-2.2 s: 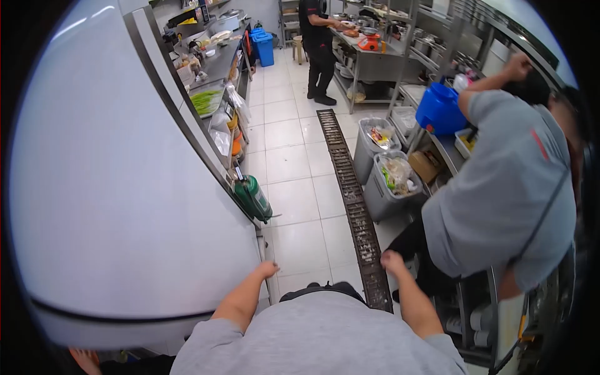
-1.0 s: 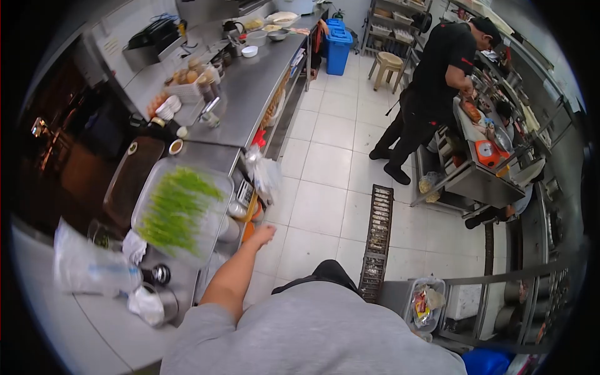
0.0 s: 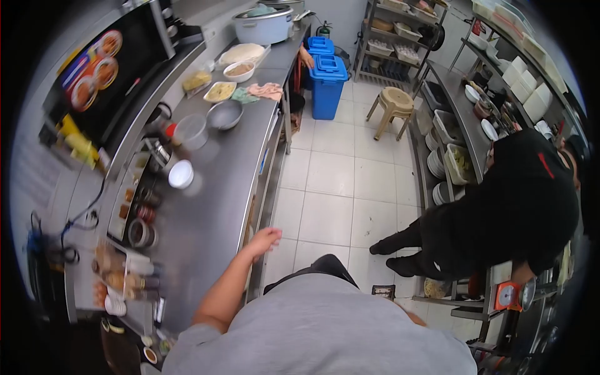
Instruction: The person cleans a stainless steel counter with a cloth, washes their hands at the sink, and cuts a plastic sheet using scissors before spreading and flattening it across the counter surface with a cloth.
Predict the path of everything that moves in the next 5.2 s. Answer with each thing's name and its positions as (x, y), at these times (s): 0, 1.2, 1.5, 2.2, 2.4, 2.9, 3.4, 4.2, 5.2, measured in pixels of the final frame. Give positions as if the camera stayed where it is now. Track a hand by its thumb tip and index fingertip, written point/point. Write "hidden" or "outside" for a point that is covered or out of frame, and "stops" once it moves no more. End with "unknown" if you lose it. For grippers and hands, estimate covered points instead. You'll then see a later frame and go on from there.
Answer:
large teal towel: (262, 10) (262, 10) (258, 14) (291, 5) (304, 33) (300, 81) (287, 105) (233, 159) (228, 175)
square white bowl of yellow food: (220, 92) (220, 92) (220, 92) (220, 92) (220, 92) (220, 92) (219, 92) (184, 120) (144, 168)
left hand: (280, 234)/(280, 233) (274, 68)/(273, 69) (262, 74)/(260, 77) (277, 11)/(273, 15) (294, 21)/(288, 26) (297, 64)/(276, 81) (267, 82)/(245, 105) (205, 156)/(209, 165) (211, 172)/(210, 181)
right hand: (372, 303)/(375, 304) (292, 28)/(290, 26) (259, 15)/(259, 7) outside (302, 15)/(291, 19) (328, 70)/(306, 60) (230, 89)/(230, 93) (197, 110)/(195, 114) (152, 150)/(151, 154)

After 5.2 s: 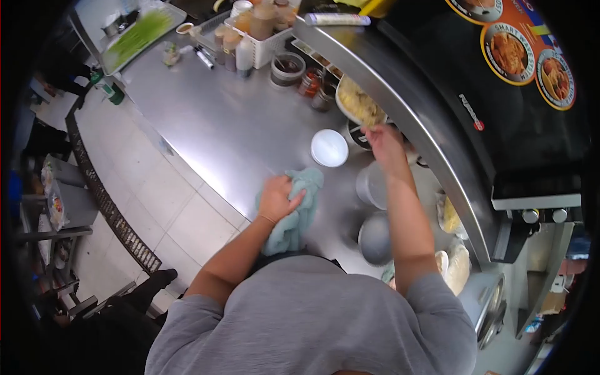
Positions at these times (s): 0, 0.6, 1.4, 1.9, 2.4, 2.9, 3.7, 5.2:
large teal towel: (292, 211) (288, 228) (300, 225) (295, 220) (296, 222) (297, 221) (312, 259) (411, 322)
square white bowl of yellow food: (360, 101) (273, 112) (284, 106) stops
small green and pink rags: hidden hidden (415, 264) (418, 225) (423, 330) (424, 279) stops
round white bowl of minced meat: (442, 262) (442, 262) (442, 262) (442, 262) (442, 262) (434, 262) (430, 223) (430, 223)
clear tray of round wrappers: (457, 267) (457, 267) (457, 267) (457, 267) (457, 267) (457, 267) (453, 279) (462, 279)
left hand: (303, 193)/(293, 185) (297, 207)/(287, 198) (302, 204)/(294, 197) (303, 198)/(292, 188) (309, 202)/(296, 191) (305, 199)/(292, 190) (324, 238)/(334, 236) (413, 304)/(413, 299)
right hand: (377, 122)/(374, 118) (284, 134)/(283, 132) (398, 256)/(415, 254) (406, 202)/(411, 192) (413, 328)/(419, 323) (431, 278)/(429, 274) (441, 290)/(438, 289) (464, 218)/(464, 212)

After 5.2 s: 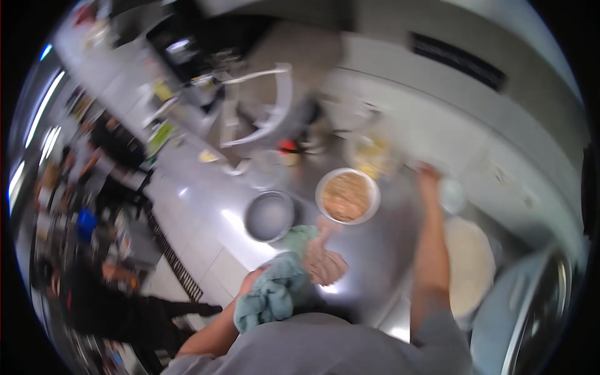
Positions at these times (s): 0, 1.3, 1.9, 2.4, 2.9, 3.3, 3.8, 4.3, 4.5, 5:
large teal towel: (272, 292) (273, 296) (264, 299) (253, 301) (264, 296) (303, 295) (267, 307) (234, 306) (218, 301) (183, 264)
small green and pink rags: (316, 251) (316, 251) (316, 251) (371, 247) (400, 245) (460, 363) (411, 227) (301, 273) (264, 258) (217, 207)
clear tray of round wrappers: (467, 267) (454, 264) (464, 238) stops
left hand: (271, 267)/(284, 266) (274, 272)/(286, 273) (256, 277)/(268, 276) (245, 281)/(257, 283) (269, 272)/(279, 275) (291, 272)/(301, 277) (261, 284)/(272, 286) (221, 288)/(231, 286) (209, 283)/(217, 282) (171, 256)/(174, 251)
right hand: (419, 174)/(423, 167) (435, 314)/(430, 311) (434, 282)/(442, 275) (350, 256)/(358, 242) (380, 251)/(394, 239) (459, 349)/(470, 350) (392, 224)/(405, 212) (288, 291)/(286, 272) (255, 276)/(248, 259) (204, 224)/(204, 207)

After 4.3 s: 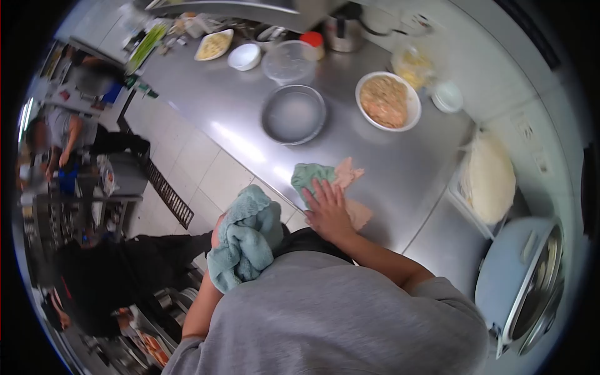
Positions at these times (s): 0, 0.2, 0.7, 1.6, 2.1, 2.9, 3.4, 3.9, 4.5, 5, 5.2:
large teal towel: (246, 238) (224, 233) (172, 188) (117, 111) (87, 125) (76, 84) (75, 81) (88, 74) (121, 35) (113, 38) (99, 48)
small green and pink rags: (330, 189) (283, 170) (219, 111) hidden hidden hidden (209, 95) stops
clear plastic bag: hidden hidden hidden hidden hidden (122, 12) (105, 13) (108, 24) (108, 8) (107, 1) (102, 21)
left hand: (227, 214)/(239, 211) (210, 210)/(220, 207) (157, 180)/(159, 173) (116, 115)/(118, 110) (90, 114)/(95, 109) (83, 77)/(81, 72) (79, 74)/(82, 70) (98, 53)/(100, 49) (127, 11)/(125, 10) (119, 16)/(118, 14) (106, 32)/(108, 26)
right hand: (310, 212)/(309, 188) (266, 194)/(258, 172) (196, 133)/(197, 112) (112, 113)/(114, 113) (94, 89)/(93, 89) outside (106, 1)/(108, 0) (118, 20)/(109, 19) (107, 1)/outside unknown

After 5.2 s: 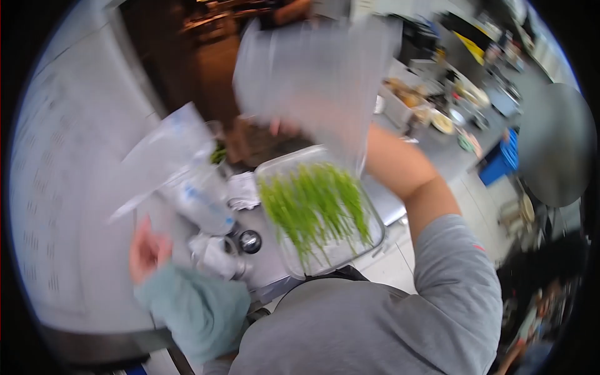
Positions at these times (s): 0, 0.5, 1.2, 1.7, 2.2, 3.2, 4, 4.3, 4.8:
large teal towel: (195, 309) (363, 268) (458, 247) (375, 277) (390, 256) (403, 253) (419, 244) (420, 239) (443, 202)
clear plastic bag: (314, 84) (396, 257) (451, 236) (438, 256) (431, 207) (433, 203) (468, 233) (466, 228) (469, 192)
black-handled scissors: (339, 91) (339, 91) (339, 91) (339, 91) (339, 91) (358, 79) (494, 165) (479, 200) (485, 163)
left hand: (176, 232)/(147, 212) (385, 238)/(383, 224) (472, 241)/(472, 204) (412, 240)/(413, 229) (403, 216)/(404, 207) (413, 232)/(408, 215) (449, 234)/(455, 215) (449, 226)/(454, 211) (456, 178)/(455, 165)
right hand: (234, 120)/(228, 117) (397, 217)/(384, 210) (471, 227)/(471, 221) (441, 240)/(444, 232) (392, 122)/(386, 115) (371, 82)/(366, 77) (496, 180)/(496, 165) (481, 213)/(484, 197) (488, 169)/(485, 161)

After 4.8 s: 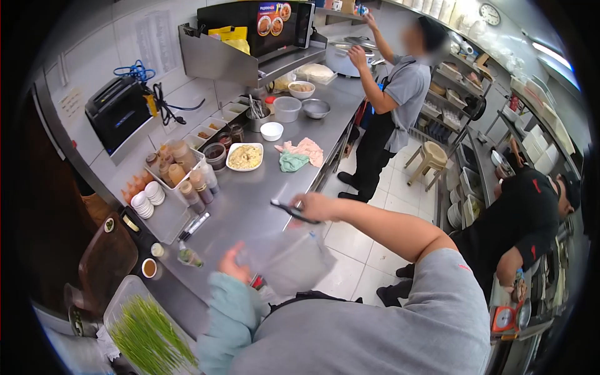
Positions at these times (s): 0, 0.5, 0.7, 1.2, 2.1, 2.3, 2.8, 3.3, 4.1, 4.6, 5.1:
large teal towel: (230, 321) (263, 293) (262, 288) (269, 286) (291, 270) (291, 270) (292, 268) (293, 270) (292, 281) (291, 282) (296, 279)
clear plastic bag: (289, 261) (258, 189) (250, 202) (254, 205) (262, 204) (262, 204) (263, 204) (266, 204) (271, 207) (271, 206) (281, 204)
black-handled scissors: (292, 211) (313, 175) (323, 183) (320, 224) (318, 218) (318, 220) (320, 220) (318, 215) (329, 214) (326, 221) (317, 213)
left hand: (244, 269)/(241, 245) (260, 238)/(258, 232) (261, 242)/(254, 232) (304, 237)/(299, 237) (300, 214)/(302, 218) (301, 213)/(302, 218) (298, 210)/(301, 216) (302, 213)/(304, 222) (299, 226)/(304, 233) (304, 227)/(307, 234) (315, 229)/(316, 237)
right hand: (293, 227)/(292, 207) (300, 180)/(308, 159) (315, 189)/(317, 181) (332, 214)/(315, 235) (327, 207)/(313, 226) (325, 214)/(315, 230) (331, 210)/(317, 229) (330, 207)/(313, 223) (343, 204)/(326, 224) (339, 211)/(324, 233) (327, 206)/(305, 221)

